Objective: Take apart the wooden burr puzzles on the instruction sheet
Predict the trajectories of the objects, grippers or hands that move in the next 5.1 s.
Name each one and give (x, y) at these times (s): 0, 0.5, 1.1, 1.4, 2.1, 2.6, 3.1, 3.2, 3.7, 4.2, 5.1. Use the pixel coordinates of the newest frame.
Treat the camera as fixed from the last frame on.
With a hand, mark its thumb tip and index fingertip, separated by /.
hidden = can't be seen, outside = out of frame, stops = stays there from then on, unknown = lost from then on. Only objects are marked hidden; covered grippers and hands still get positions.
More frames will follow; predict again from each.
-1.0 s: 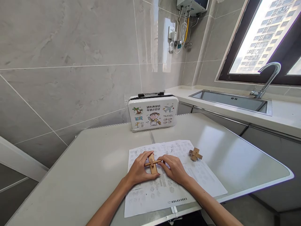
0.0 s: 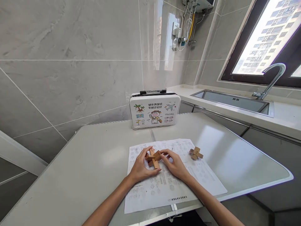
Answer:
flat wooden puzzle piece with C-shaped notch: (154, 159) (156, 161) (156, 162) (157, 158) (155, 158) (145, 149) (137, 147) (137, 147) (135, 149) stops
flat notched wooden puzzle slat: (154, 157) (156, 161) (156, 162) (155, 158) (157, 153) (161, 148) (158, 152) (158, 152) (156, 154) stops
flat slotted wooden puzzle piece: (157, 156) (156, 161) (158, 161) (157, 158) (159, 151) (162, 148) (159, 152) (159, 153) (158, 155) (158, 157) (163, 157)
left hand: (160, 170)/(153, 147) (161, 174)/(157, 149) (163, 177)/(157, 150) (161, 170)/(156, 148) (158, 163)/(158, 159) (147, 150)/(148, 149) (138, 146)/(135, 151) (138, 146)/(134, 152) (140, 146)/(138, 149) (150, 152)/(149, 158) (152, 153)/(149, 159)
right hand: (162, 155)/(159, 154) (163, 155)/(166, 164) (161, 156)/(166, 166) (162, 156)/(164, 165) (163, 153)/(164, 161) (166, 148)/(168, 156) (163, 152)/(166, 160) (162, 153)/(165, 161) (162, 154)/(165, 161) (164, 155)/(157, 153) (166, 152)/(161, 152)

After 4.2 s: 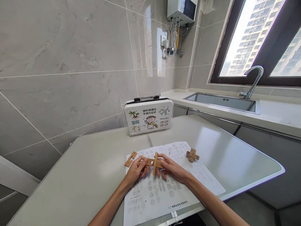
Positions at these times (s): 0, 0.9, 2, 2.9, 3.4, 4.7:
flat notched wooden puzzle slat: (153, 163) (154, 162) (153, 161) (152, 161) (148, 171) (148, 178)
flat slotted wooden puzzle piece: (155, 163) (160, 162) (163, 161) (163, 157) (160, 162) (157, 167)
right hand: (160, 161)/(155, 159) (162, 158)/(158, 158) (162, 158)/(160, 156) (162, 155)/(160, 150) (160, 160)/(158, 154) (157, 167)/(155, 164)

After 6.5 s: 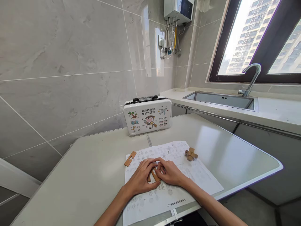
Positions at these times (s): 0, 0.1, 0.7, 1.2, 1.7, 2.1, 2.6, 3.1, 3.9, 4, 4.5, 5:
flat notched wooden puzzle slat: (149, 176) (149, 176) (147, 172) hidden hidden hidden (135, 159) stops
flat slotted wooden puzzle piece: (155, 174) (155, 174) (151, 169) (141, 156) stops
notched wooden burr block: (191, 154) (191, 154) (191, 154) (191, 154) (191, 154) (191, 154) (191, 154) (191, 154) (191, 153) (188, 153) (178, 154) (178, 152)
notched wooden burr block: (191, 154) (191, 154) (191, 154) (191, 154) (191, 154) (191, 154) (191, 154) (191, 154) (191, 153) (188, 153) (178, 154) (178, 152)
wooden burr key block: (191, 154) (191, 154) (191, 154) (191, 154) (191, 154) (191, 154) (191, 154) (191, 154) (191, 153) (188, 153) (178, 154) (178, 152)
left hand: (158, 182)/(162, 166) (155, 180)/(162, 167) (156, 173)/(157, 165) (148, 165)/(150, 163) (147, 165)/(147, 163) (144, 163)/(146, 163) (152, 169)/(155, 170) stops
right hand: (157, 171)/(152, 163) (158, 171)/(152, 164) (158, 171)/(153, 164) (158, 170)/(153, 164) (158, 170)/(153, 165) (158, 169)/(154, 165) (163, 160)/(163, 149) (174, 151)/(182, 147) (173, 153)/(179, 148) (172, 154)/(178, 149) (166, 157)/(172, 151) (167, 155)/(169, 150)

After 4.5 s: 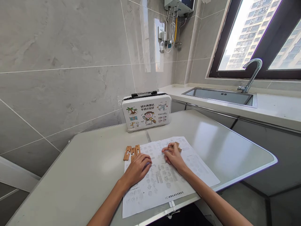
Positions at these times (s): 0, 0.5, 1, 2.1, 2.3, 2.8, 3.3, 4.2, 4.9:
notched wooden burr block: (176, 149) (176, 147) (160, 153) (149, 155) (150, 157) (152, 159) (149, 158) (152, 162) (153, 165)
notched wooden burr block: (176, 149) (176, 147) (160, 153) (149, 155) (150, 157) (152, 159) (149, 158) (152, 162) (153, 165)
wooden burr key block: (176, 149) (176, 147) (160, 153) (149, 155) (150, 157) (152, 159) (149, 158) (153, 161) (154, 164)
left hand: (150, 165)/(152, 165) (150, 165)/(153, 164) (150, 158)/(150, 152) (154, 162)/(147, 148) (154, 164)/(148, 149) (156, 167)/(151, 148) (155, 164)/(149, 153) (153, 165)/(154, 154) (150, 164)/(156, 157)
right hand: (165, 152)/(170, 147) (165, 150)/(167, 145) (160, 166)/(156, 168) (160, 161)/(157, 160) (159, 159)/(156, 154) (159, 160)/(153, 157) (160, 156)/(157, 152) (156, 163)/(163, 167) (156, 163)/(166, 170)

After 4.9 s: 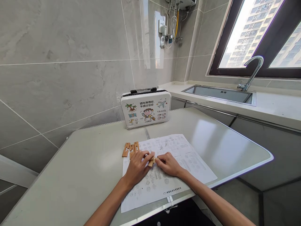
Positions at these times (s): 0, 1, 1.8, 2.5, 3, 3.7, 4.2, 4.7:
notched wooden burr block: (151, 161) (151, 158) (151, 157) (149, 156) (150, 157) (149, 158) (148, 155) (150, 157)
notched wooden burr block: (151, 161) (151, 158) (153, 158) (154, 157) (158, 151) (153, 159) (149, 158) (145, 158)
wooden burr key block: (153, 161) (153, 157) (153, 157) (154, 154) (157, 148) (154, 155) (155, 150) (155, 151)
left hand: (149, 160)/(154, 154) (156, 165)/(155, 151) (157, 167)/(155, 150) (152, 159)/(150, 148) (153, 163)/(150, 150) (155, 165)/(152, 152) (150, 160)/(145, 149) (148, 162)/(144, 154)
right hand: (155, 159)/(164, 167) (154, 158)/(160, 161) (155, 153)/(161, 162) (157, 151)/(161, 160) (161, 145)/(163, 155) (155, 153)/(160, 162) (157, 150)/(156, 151) (157, 152)/(156, 151)

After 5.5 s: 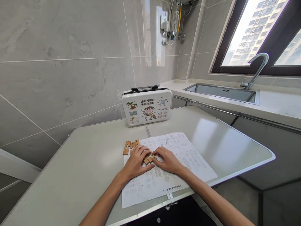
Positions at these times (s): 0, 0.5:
left hand: (153, 165)/(153, 154) (149, 161)/(146, 162)

